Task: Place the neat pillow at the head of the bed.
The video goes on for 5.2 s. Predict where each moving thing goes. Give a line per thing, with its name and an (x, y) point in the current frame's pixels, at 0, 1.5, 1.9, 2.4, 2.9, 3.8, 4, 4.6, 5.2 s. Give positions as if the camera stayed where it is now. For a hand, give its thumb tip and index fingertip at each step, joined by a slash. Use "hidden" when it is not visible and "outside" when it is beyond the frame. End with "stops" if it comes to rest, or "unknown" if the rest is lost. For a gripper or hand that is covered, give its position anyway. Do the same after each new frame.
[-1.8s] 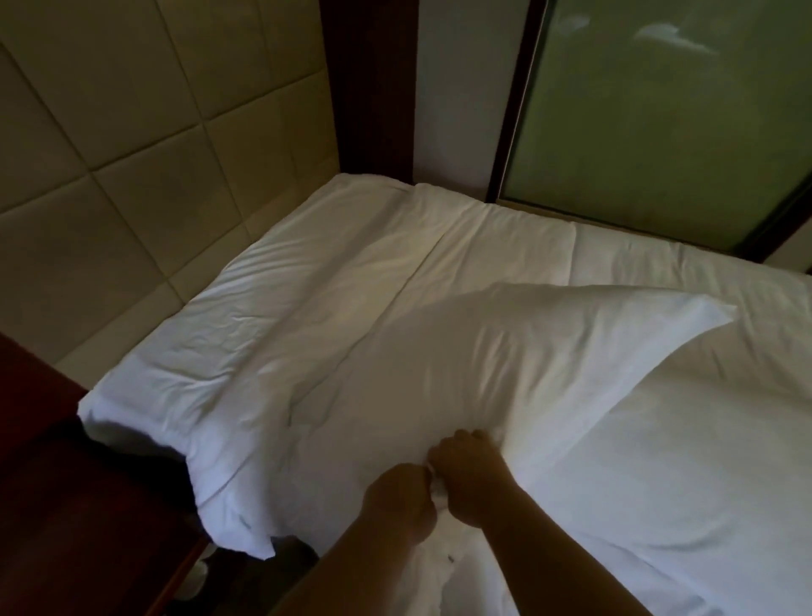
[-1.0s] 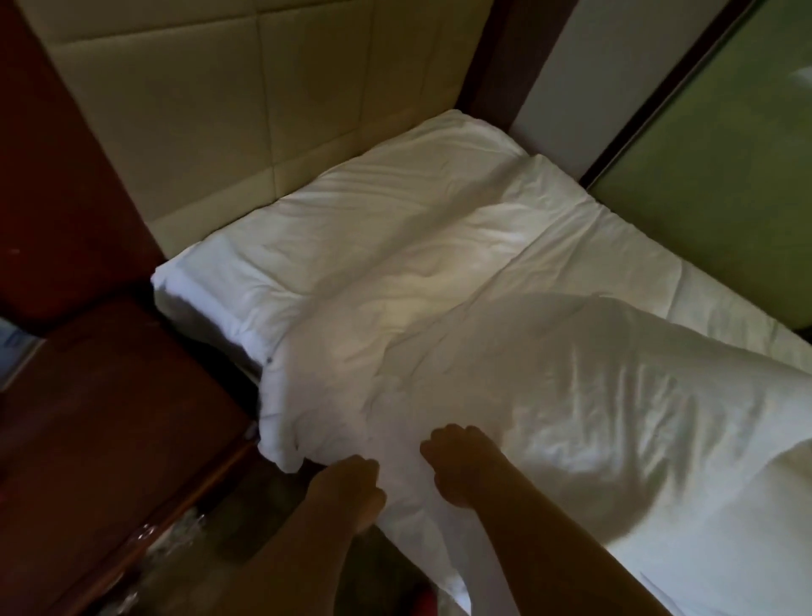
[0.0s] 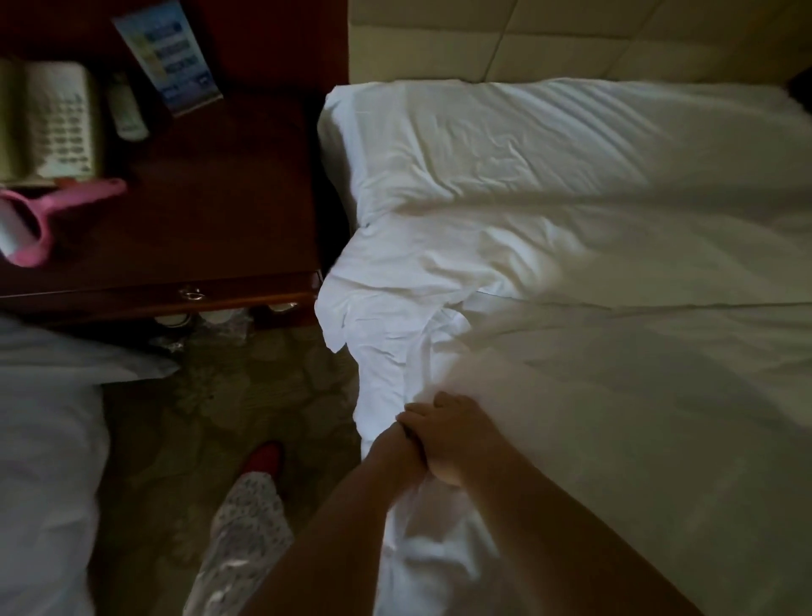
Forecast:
white pillow: (622, 464) hidden hidden hidden hidden (738, 132) (644, 18) outside outside

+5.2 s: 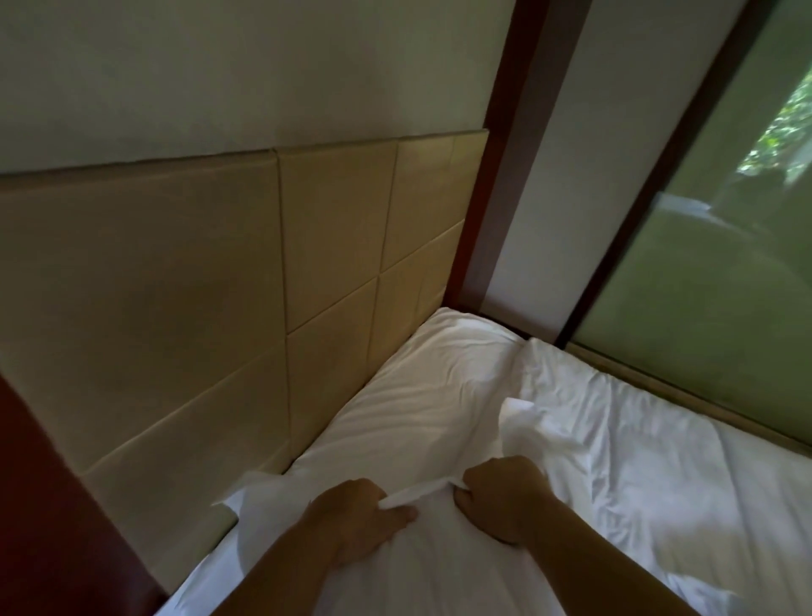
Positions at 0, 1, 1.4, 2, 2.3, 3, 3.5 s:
white pillow: (431, 572) (417, 368) (421, 323) (450, 346) (452, 366) (454, 340) (440, 334)
left hand: (422, 505)/(386, 522) (497, 183)/(463, 203) (521, 135)/(487, 162) (534, 198)/(522, 219) (520, 227)/(503, 243) (508, 198)/(495, 213) (476, 206)/(466, 211)
right hand: (451, 482)/(470, 479) (544, 181)/(558, 208) (545, 134)/(547, 149) (545, 192)/(549, 199) (532, 221)/(534, 223) (530, 191)/(526, 190) (510, 193)/(507, 188)

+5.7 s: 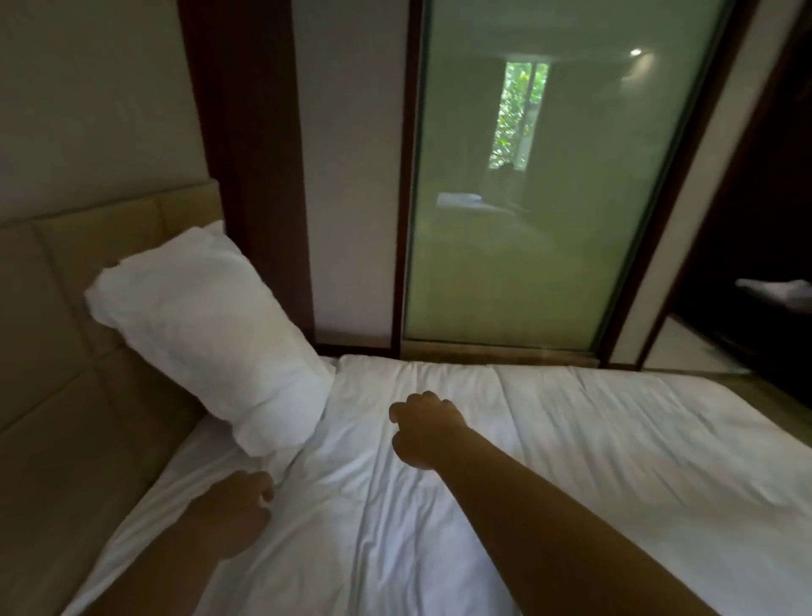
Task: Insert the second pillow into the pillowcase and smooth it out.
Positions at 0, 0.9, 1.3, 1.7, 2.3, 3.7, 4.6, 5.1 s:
white pillow: (717, 559) (717, 559) (709, 579) (735, 604) (735, 604) outside (775, 601) (472, 534)
left hand: (269, 507)/(274, 500) (583, 606)/outside outside (576, 587)/(567, 591) (753, 544)/(736, 545) outside (692, 354)/(682, 349) (479, 220)/(462, 232)
right hand: (402, 428)/(396, 413) (595, 584)/(589, 536) (590, 583)/(585, 539) (599, 576)/(586, 534) outside outside outside/(798, 417) (556, 298)/(525, 340)

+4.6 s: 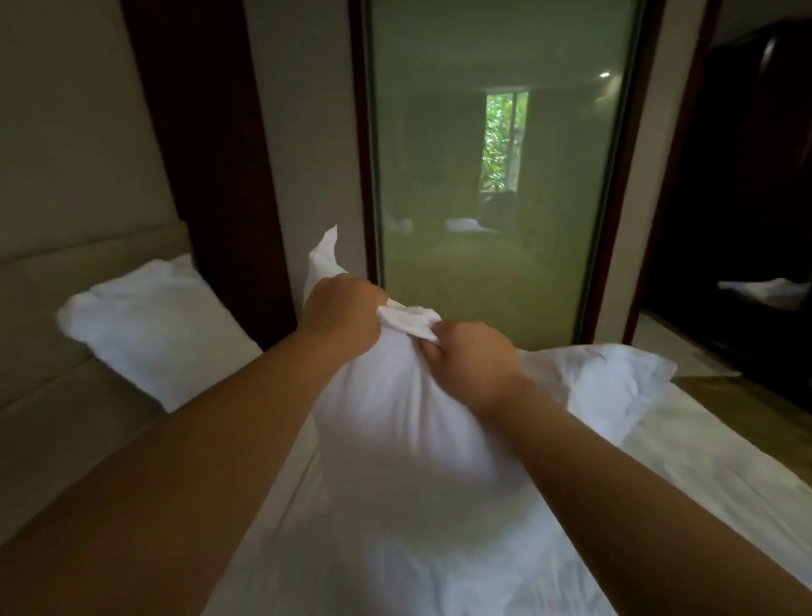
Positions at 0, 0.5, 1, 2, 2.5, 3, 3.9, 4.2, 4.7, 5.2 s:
white pillow: (438, 476) (221, 429) (211, 534) (292, 591) (292, 591) (292, 591) (241, 484) (201, 400) (107, 458) (47, 477)
left hand: (366, 305)/(378, 305) (209, 227)/(215, 237) (265, 395)/(275, 394) (202, 447)/(207, 450) (66, 534)/(55, 539) unknown
right hand: (418, 329)/(431, 342) (235, 268)/(227, 295) (261, 423)/(252, 440) (263, 416)/(262, 422) (117, 483)/(107, 493) unknown

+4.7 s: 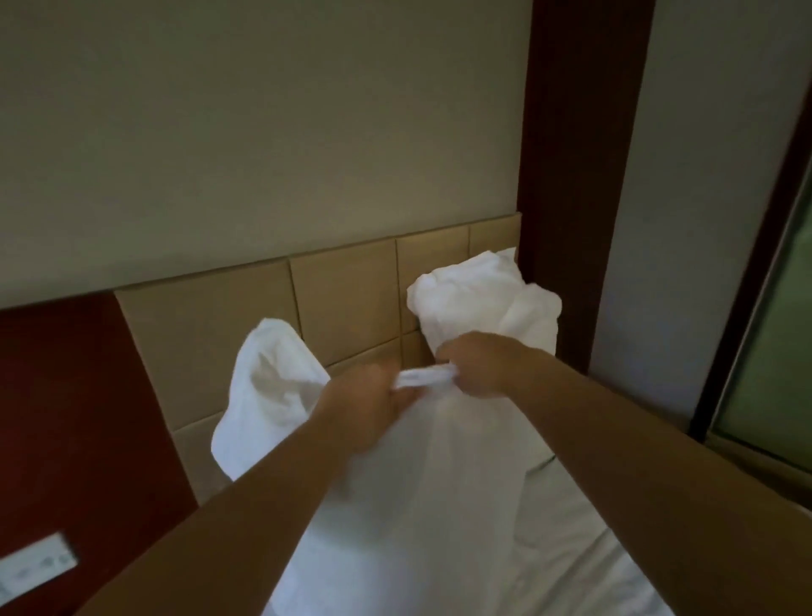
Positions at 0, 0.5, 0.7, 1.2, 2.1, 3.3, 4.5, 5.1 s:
white pillow: (469, 302) (469, 302) (469, 302) (469, 302) (469, 302) (469, 302) (469, 302) (494, 311)
white pillow: (412, 508) (382, 494) (378, 453) (342, 414) (328, 421) (371, 308) stops
left hand: (427, 377)/(409, 388) (368, 354)/(357, 348) (341, 305)/(324, 305) (310, 292)/(290, 296) (292, 308)/(283, 307) (372, 302)/(373, 298) (451, 290)/(440, 283) (469, 304)/(474, 305)
right hand: (450, 373)/(445, 372) (426, 346)/(425, 333) (402, 288)/(403, 277) (373, 273)/(375, 267) (356, 303)/(358, 294) (407, 296)/(415, 290) (464, 290)/(463, 270) (466, 306)/(466, 303)

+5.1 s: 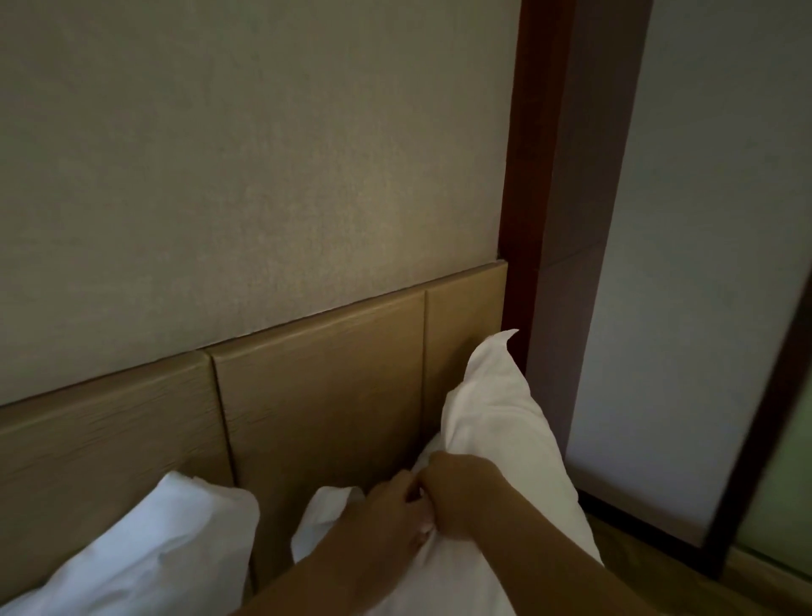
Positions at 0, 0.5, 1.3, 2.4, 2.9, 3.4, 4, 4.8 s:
white pillow: (495, 508) (433, 498) (486, 575) stops
left hand: (441, 524)/(451, 511) (388, 408)/(390, 392) outside unknown
right hand: (427, 501)/(424, 478) (429, 409)/(444, 379) outside unknown

